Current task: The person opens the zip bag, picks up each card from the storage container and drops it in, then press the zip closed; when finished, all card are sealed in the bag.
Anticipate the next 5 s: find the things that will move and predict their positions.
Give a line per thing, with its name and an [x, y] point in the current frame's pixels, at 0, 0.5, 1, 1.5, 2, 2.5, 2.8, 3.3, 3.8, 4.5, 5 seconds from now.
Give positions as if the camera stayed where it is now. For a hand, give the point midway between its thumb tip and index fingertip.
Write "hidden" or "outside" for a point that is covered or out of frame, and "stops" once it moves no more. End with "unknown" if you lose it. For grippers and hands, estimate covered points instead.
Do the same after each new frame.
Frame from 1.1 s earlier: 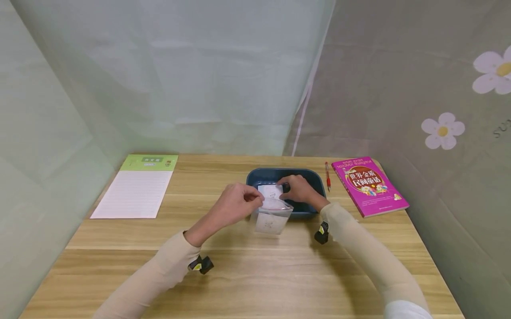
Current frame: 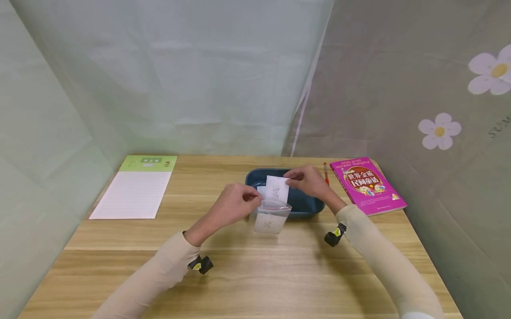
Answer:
white card with drawing: [276, 190] [280, 183] [282, 177] [280, 181] [280, 188] [277, 194] [275, 199] [273, 207] hidden hidden hidden
right hand: [277, 180] [282, 171] [287, 166] [288, 169] [288, 177] [283, 183] [280, 188] [278, 194] [278, 196] [277, 186] [273, 186]

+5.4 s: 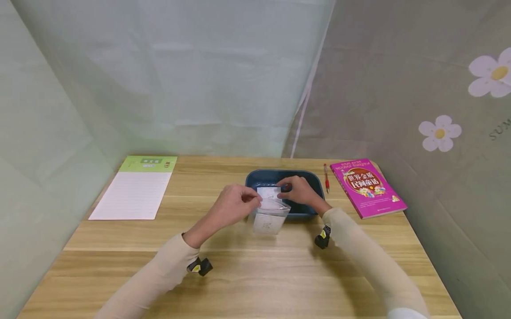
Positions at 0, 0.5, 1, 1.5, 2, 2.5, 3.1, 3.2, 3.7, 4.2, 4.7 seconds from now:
white card with drawing: [270, 195] [270, 195] [272, 195] [276, 196] [278, 190] [280, 182] [281, 176] [281, 175] [279, 183] [278, 188] [276, 194]
right hand: [269, 191] [269, 194] [271, 191] [275, 188] [279, 180] [281, 172] [287, 165] [288, 165] [289, 172] [288, 177] [284, 183]

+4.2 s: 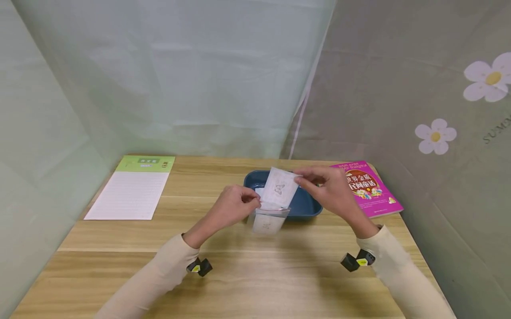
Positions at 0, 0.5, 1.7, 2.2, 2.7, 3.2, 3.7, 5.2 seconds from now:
white card with drawing: [279, 188] [277, 194] [270, 211] hidden hidden hidden hidden hidden
right hand: [287, 178] [283, 184] [276, 200] [274, 193] [270, 188] [267, 190] [266, 193] [272, 189]

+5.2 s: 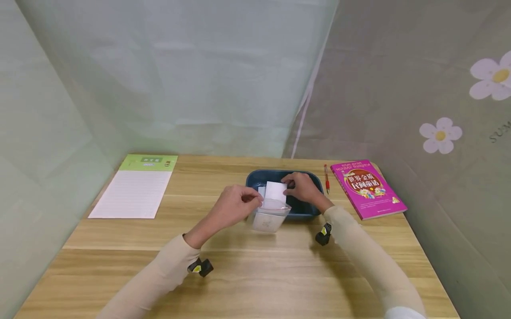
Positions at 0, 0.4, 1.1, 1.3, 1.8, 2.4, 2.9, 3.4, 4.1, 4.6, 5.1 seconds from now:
white card with drawing: [275, 194] [277, 194] [279, 185] [281, 182] [284, 175] [280, 179] [279, 186] [277, 193] [274, 201] [270, 209] hidden
right hand: [274, 188] [277, 184] [282, 176] [284, 172] [290, 166] [290, 171] [288, 178] [284, 183] [279, 191] [276, 200] [277, 193]

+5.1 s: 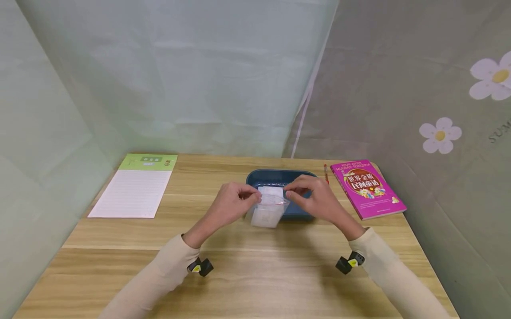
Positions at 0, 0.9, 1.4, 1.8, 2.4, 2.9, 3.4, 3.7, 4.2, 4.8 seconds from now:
white card with drawing: [271, 194] [271, 194] [271, 194] [271, 194] [273, 194] [276, 193] [277, 190] [279, 187] [281, 181] [284, 175]
right hand: [277, 193] [272, 187] [270, 189] [270, 192] [271, 192] [276, 186] [279, 181] [281, 177] [285, 171] [291, 166]

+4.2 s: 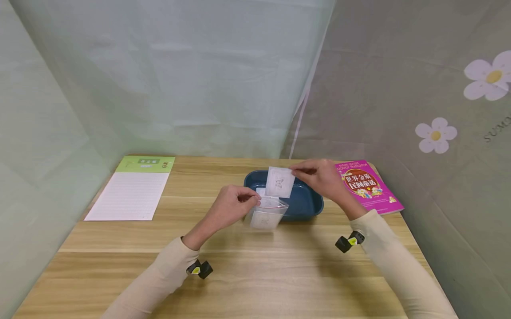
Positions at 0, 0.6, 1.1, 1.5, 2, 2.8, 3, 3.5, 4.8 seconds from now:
white card with drawing: [279, 183] [282, 176] [279, 182] [276, 187] [276, 191] [274, 193] [272, 197] [270, 207] hidden
right hand: [283, 172] [289, 167] [287, 171] [285, 176] [284, 181] [281, 183] [278, 187] [275, 194] [274, 187]

